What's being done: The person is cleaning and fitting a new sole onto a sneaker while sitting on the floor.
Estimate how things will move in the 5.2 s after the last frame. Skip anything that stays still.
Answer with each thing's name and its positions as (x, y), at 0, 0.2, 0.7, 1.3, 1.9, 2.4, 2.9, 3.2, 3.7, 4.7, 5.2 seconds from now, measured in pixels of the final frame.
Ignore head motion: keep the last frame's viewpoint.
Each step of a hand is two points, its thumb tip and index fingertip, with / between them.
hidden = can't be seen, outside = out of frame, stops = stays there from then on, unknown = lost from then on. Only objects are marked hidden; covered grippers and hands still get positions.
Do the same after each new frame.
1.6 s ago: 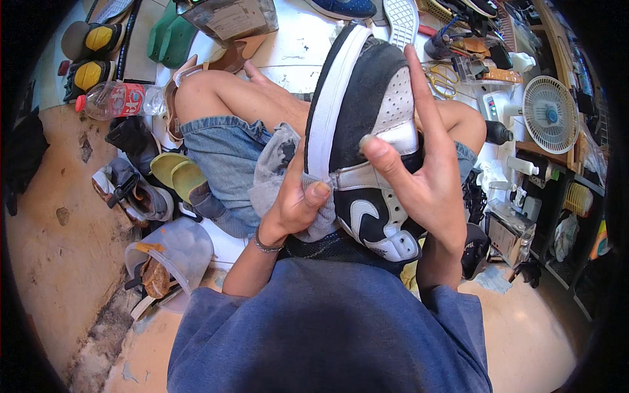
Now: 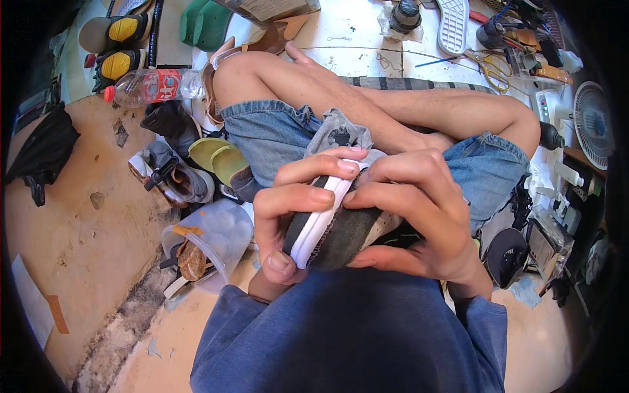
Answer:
black and white sneaker with white sole: (339, 218) (338, 215) (354, 226) (357, 227) (348, 223) (348, 221) (352, 231) (352, 231) (343, 226) (334, 222) (333, 221)
left hand: (266, 280)/(326, 199) (259, 272)/(320, 194) (274, 301)/(333, 237) (278, 304)/(332, 252) (292, 298)/(300, 234) (285, 297)/(296, 234) (286, 310)/(312, 260) (287, 313)/(318, 265) (295, 305)/(315, 243) (301, 295)/(311, 235) (285, 267)/(301, 222)
right hand: (352, 268)/(360, 196) (355, 256)/(355, 196) (366, 254)/(377, 208) (364, 251)/(380, 199) (364, 261)/(362, 203) (362, 256)/(355, 196) (368, 254)/(366, 207) (369, 259)/(370, 218) (364, 270)/(355, 230) (354, 257)/(342, 234) (342, 267)/(328, 233)

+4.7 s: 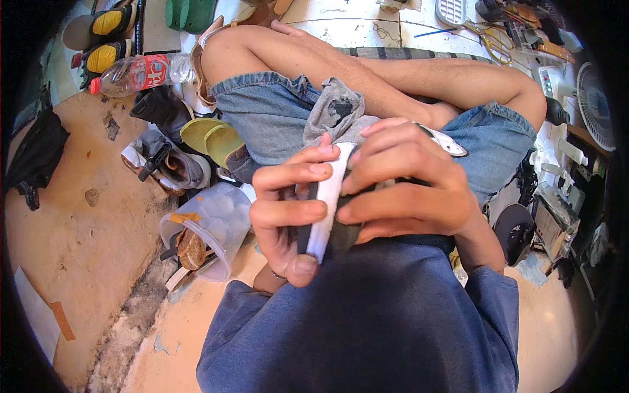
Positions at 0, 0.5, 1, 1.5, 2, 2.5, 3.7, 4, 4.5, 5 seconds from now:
black and white sneaker with white sole: (339, 196) (338, 196) (343, 199) (336, 195) (335, 191) (331, 187) (353, 185) (348, 180) (340, 179) (337, 178)
grey cloth: (337, 111) (340, 113) (335, 114) (336, 110) (340, 106) (337, 104) (339, 108) (343, 102) (343, 99) (341, 97)
left hand: (307, 281)/(314, 213) (287, 250)/(302, 198) (308, 250)/(322, 204) (345, 242)/(311, 198) (334, 234)/(296, 202) (337, 241)/(290, 205) (326, 283)/(316, 189) (320, 279)/(309, 180) (293, 274)/(302, 156) (284, 261)/(300, 152)
right hand: (363, 236)/(350, 210) (350, 247)/(333, 209) (361, 233)/(361, 194) (345, 223)/(355, 171) (357, 205)/(347, 166) (347, 195)/(353, 158) (368, 196)/(368, 150) (370, 196)/(366, 143) (363, 197)/(350, 145) (357, 195)/(336, 146)

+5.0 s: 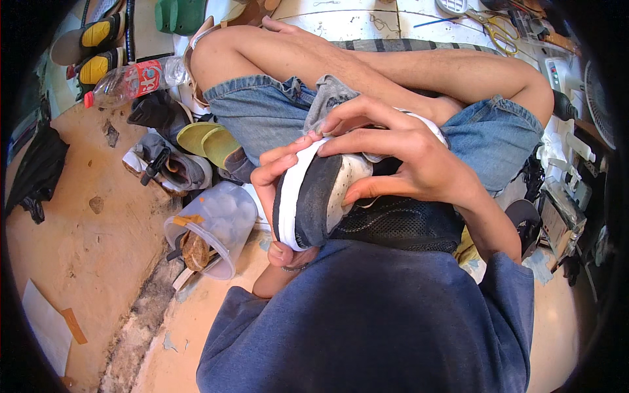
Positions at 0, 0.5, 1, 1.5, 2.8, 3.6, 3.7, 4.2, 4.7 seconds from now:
black and white sneaker with white sole: (329, 187) (330, 197) (338, 196) (318, 194) (314, 182) (300, 159) (298, 158) (296, 151) (284, 121)
grey cloth: (331, 100) (329, 107) (327, 110) (323, 109) (307, 107) (313, 99) (312, 98) (312, 92) (311, 179)
left hand: (277, 272)/(291, 160) (280, 288)/(304, 173) (288, 288)/(313, 187) (283, 275)/(294, 176) (254, 234)/(266, 144) (208, 208)/(229, 141) (207, 209)/(229, 140) (202, 196)/(221, 138) (223, 150)/(252, 97)
right hand: (351, 203)/(328, 152) (353, 201)/(342, 163) (352, 206)/(363, 161) (346, 207)/(341, 158) (323, 228)/(302, 162) (291, 211)/(268, 162) (290, 211)/(267, 163) (278, 200)/(259, 156) (287, 135)/(265, 79)

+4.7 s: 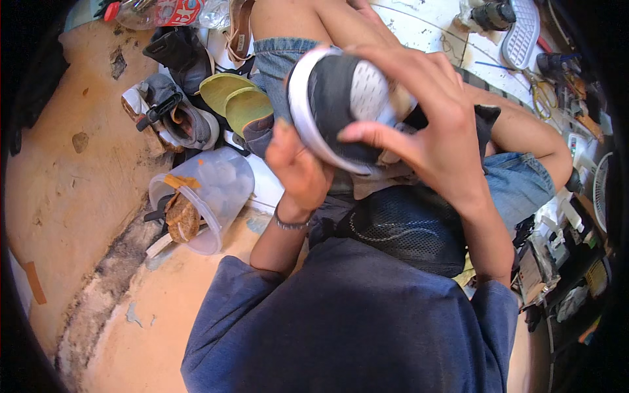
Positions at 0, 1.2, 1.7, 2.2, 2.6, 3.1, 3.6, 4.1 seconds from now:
black and white sneaker with white sole: (369, 110) (381, 124) (378, 176) (451, 206) (434, 187) (423, 175) (436, 185) (415, 209)
grey cloth: (378, 182) (377, 197) (410, 97) (448, 133) (428, 129) (423, 114) (424, 119) (416, 121)
left hand: (283, 114)/(331, 67) (398, 135)/(374, 54) (354, 230)/(355, 151) (436, 276)/(426, 164) (423, 269)/(394, 178) (419, 251)/(408, 189) (408, 268)/(407, 180) (394, 280)/(383, 199)
right hand: (364, 125)/(371, 57) (402, 164)/(407, 91) (392, 200)/(378, 120) (466, 198)/(461, 150) (473, 162)/(471, 151) (478, 147)/(490, 146) (506, 186)/(496, 176) (415, 245)/(415, 188)

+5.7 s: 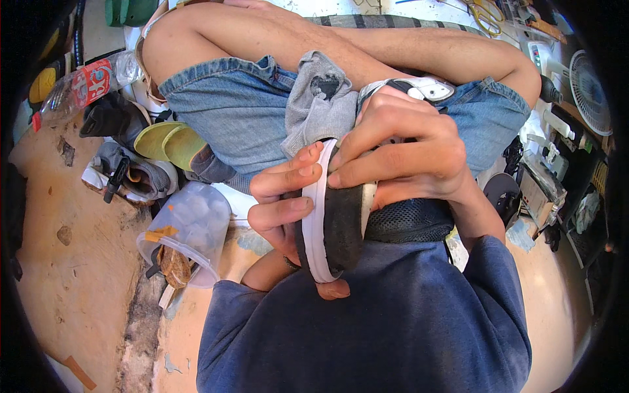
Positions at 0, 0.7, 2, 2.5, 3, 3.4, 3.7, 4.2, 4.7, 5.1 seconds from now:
black and white sneaker with white sole: (346, 196) (339, 202) (301, 193) (332, 206) (333, 205) (334, 200) (315, 160) (305, 135) (344, 100) (361, 87)
grey cloth: (320, 100) (313, 110) (282, 103) (291, 113) (290, 113) (296, 113) (308, 85) (327, 182) (320, 169) (326, 159)
left hand: (333, 296)/(286, 200) (343, 290)/(297, 221) (313, 230)/(254, 144) (348, 260)/(296, 197) (325, 290)/(303, 208) (341, 258)/(299, 210) (232, 204)/(202, 154) (175, 159)/(194, 110) (193, 107)/(232, 50) (237, 63)/(280, 26)
right hand: (365, 219)/(345, 174) (360, 234)/(339, 188) (340, 196)/(312, 161) (354, 223)/(301, 154) (346, 209)/(317, 161) (385, 246)/(322, 161) (486, 156)/(470, 141) (423, 147)/(425, 127) (292, 45)/(264, 26) (297, 45)/(278, 24)

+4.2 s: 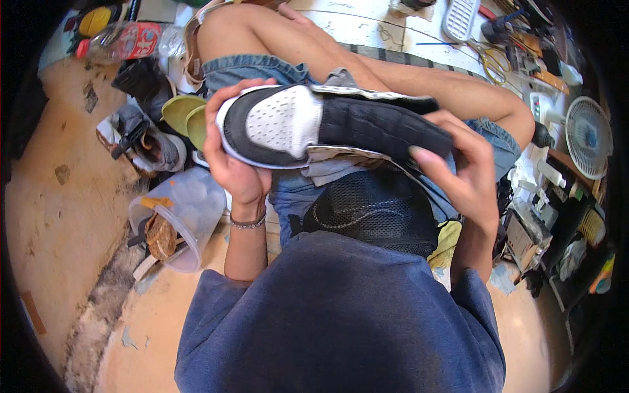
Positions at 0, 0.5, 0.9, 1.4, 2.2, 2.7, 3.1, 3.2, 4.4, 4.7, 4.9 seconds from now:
black and white sneaker with white sole: (324, 126) (359, 110) (375, 106) (383, 110) (372, 137) (353, 148) (403, 186) (401, 162) (430, 119) (422, 105) (417, 79)
grey cloth: (334, 169) (327, 166) (332, 163) (334, 164) (324, 170) (348, 83) (402, 90) (400, 79) (378, 66) (362, 58) (320, 31)
left hand: (208, 120)/(237, 86) (246, 75)/(287, 44) (286, 56)/(325, 38) (297, 53)/(342, 40) (295, 103)/(345, 82) (245, 151)/(318, 104) (246, 155)/(381, 100) (337, 99)/(379, 100) (345, 176)/(357, 92) (351, 172)/(346, 90) (345, 186)/(274, 69)
right hand: (418, 155)/(422, 141) (325, 60)/(307, 38) (327, 63)/(316, 41) (415, 135)/(394, 108) (436, 161)/(380, 130) (374, 159)/(330, 145) (381, 136)/(343, 134) (351, 215)/(327, 171) (372, 164)/(363, 148) (357, 164)/(352, 143) (374, 246)/(360, 139)

